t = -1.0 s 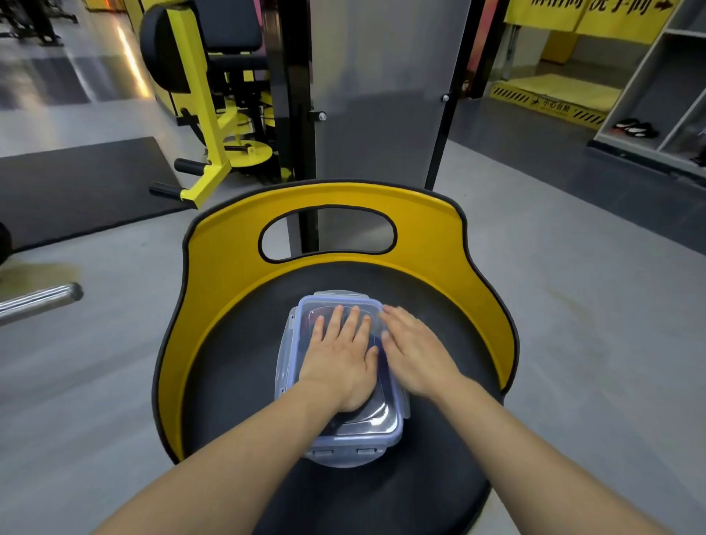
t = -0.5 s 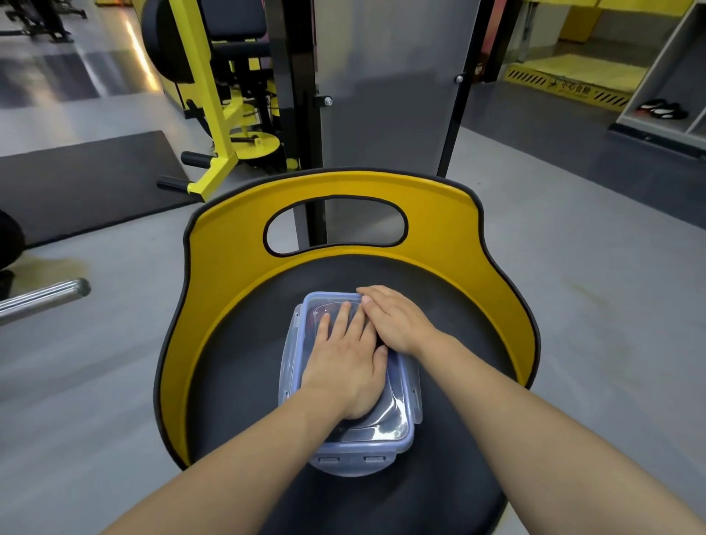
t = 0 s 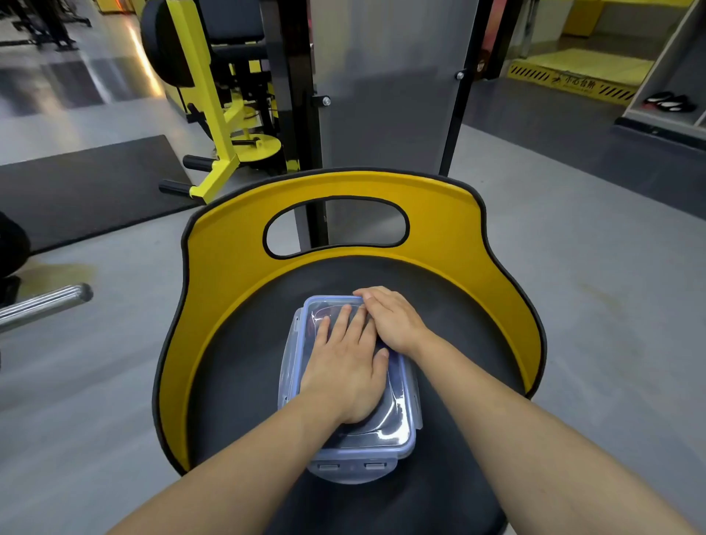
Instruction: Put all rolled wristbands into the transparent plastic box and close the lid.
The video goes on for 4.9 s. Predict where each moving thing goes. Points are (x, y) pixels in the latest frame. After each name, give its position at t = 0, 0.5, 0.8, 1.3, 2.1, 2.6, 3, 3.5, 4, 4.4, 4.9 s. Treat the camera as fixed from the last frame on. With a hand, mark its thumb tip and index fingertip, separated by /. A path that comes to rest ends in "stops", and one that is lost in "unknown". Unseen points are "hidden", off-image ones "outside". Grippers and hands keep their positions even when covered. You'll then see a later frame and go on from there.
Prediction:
transparent plastic box with blue-rimmed lid: (351, 386) (350, 385) (346, 383) (350, 382) (353, 400) (355, 412) (353, 391) (357, 387) stops
left hand: (384, 341)/(374, 303) (382, 342)/(374, 307) (363, 346)/(362, 305) (333, 348)/(308, 310) (327, 373)/(286, 354) (337, 405)/(329, 365) (342, 395)/(327, 355) (330, 376)/(292, 335) (334, 440)/(275, 355) (336, 435)/(280, 356) (333, 436)/(283, 349)
right hand: (370, 292)/(355, 296) (385, 312)/(386, 288) (395, 347)/(402, 318) (392, 346)/(400, 317) (390, 342)/(392, 346) (422, 410)/(442, 376) (424, 380)/(459, 354) (424, 414)/(456, 386) (392, 419)/(424, 364) (382, 437)/(426, 361) (391, 438)/(429, 356)

